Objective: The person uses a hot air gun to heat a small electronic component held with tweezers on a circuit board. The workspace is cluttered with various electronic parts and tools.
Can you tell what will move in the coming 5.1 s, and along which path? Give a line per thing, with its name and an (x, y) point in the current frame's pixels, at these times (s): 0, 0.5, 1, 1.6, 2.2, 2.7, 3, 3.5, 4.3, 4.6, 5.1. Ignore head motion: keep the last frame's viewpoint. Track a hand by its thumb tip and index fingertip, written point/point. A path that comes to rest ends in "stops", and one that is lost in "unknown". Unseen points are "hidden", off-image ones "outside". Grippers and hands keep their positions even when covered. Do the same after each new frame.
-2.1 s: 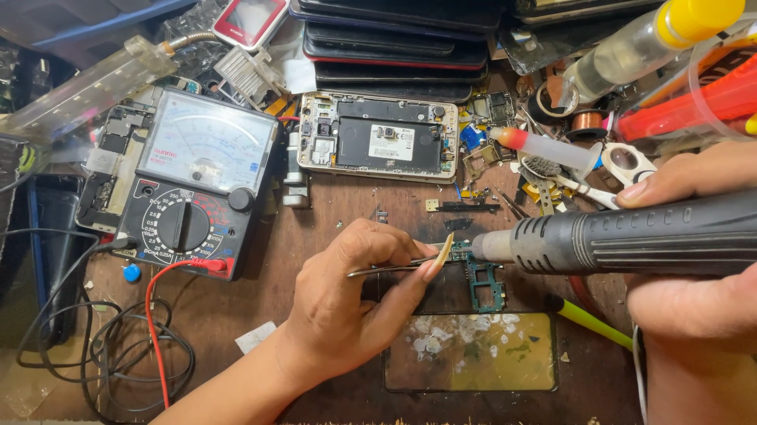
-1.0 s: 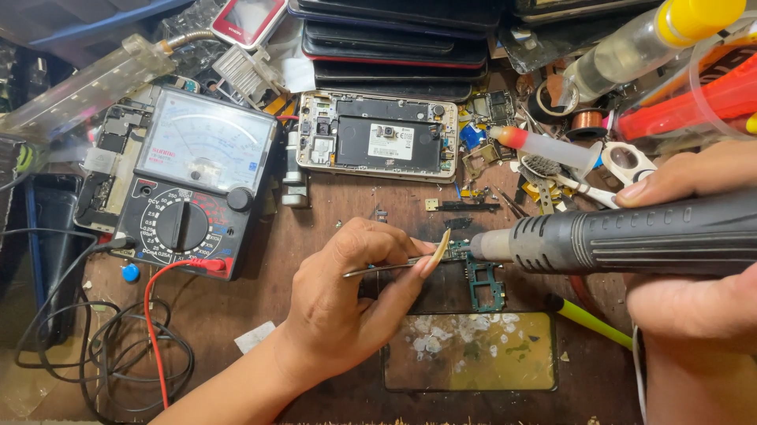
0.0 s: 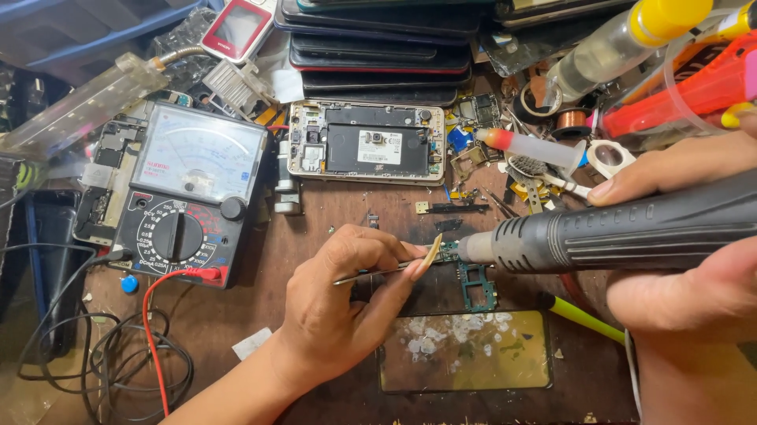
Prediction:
right hand: outside/(611, 195) outside/(615, 199) outside/(617, 201) outside/(621, 203) (754, 251)/(623, 200) (755, 253)/(625, 201) (750, 248)/(624, 202) (750, 250)/(625, 200) (749, 250)/(626, 201) (745, 249)/(625, 200) (742, 243)/(620, 199)

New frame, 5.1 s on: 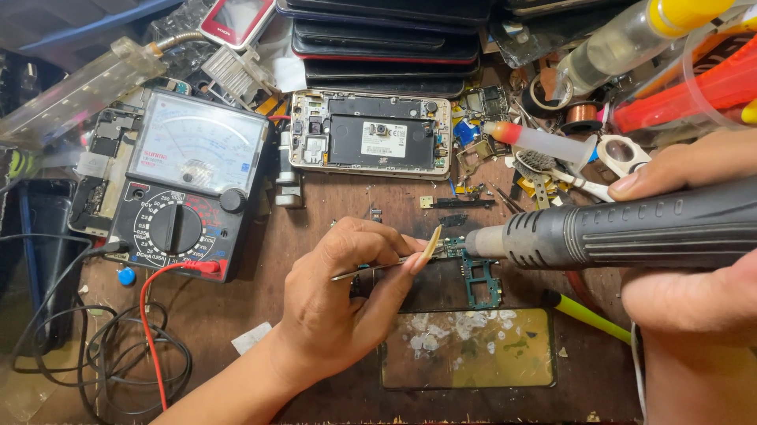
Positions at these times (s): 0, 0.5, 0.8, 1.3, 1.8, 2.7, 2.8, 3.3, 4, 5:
metal tweezers: (387, 264) (386, 265) (388, 267) (392, 269) (395, 269) (396, 270) (396, 270) (388, 267) (366, 244) (363, 247)
left hand: (416, 261)/(394, 266) (417, 259)/(393, 262) (419, 260)/(393, 265) (423, 263)/(397, 267) (424, 264)/(400, 266) (424, 264)/(400, 266) (424, 264)/(400, 266) (420, 260)/(395, 264) (396, 240)/(371, 242) (395, 242)/(367, 246)

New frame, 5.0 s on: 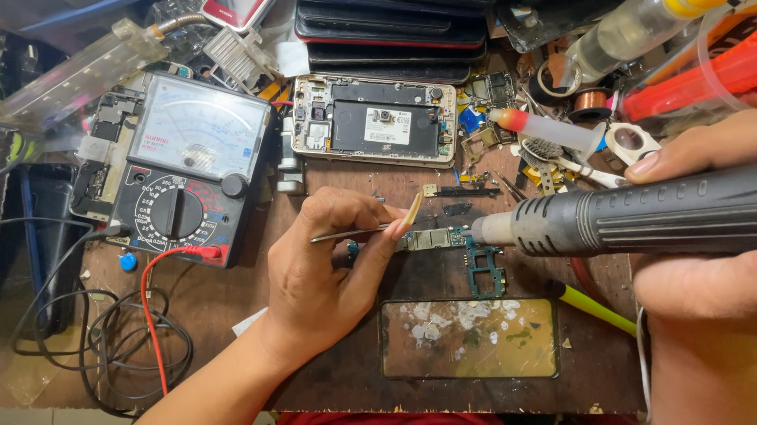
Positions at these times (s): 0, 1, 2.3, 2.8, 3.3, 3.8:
metal tweezers: (365, 231) (369, 231) (366, 227) (379, 246) (389, 250) (392, 251)
left hand: (398, 227)/(369, 230) (399, 227)/(374, 231) (399, 223)/(374, 223) (415, 241)/(389, 245) (423, 249)/(397, 251) (426, 248)/(398, 251)

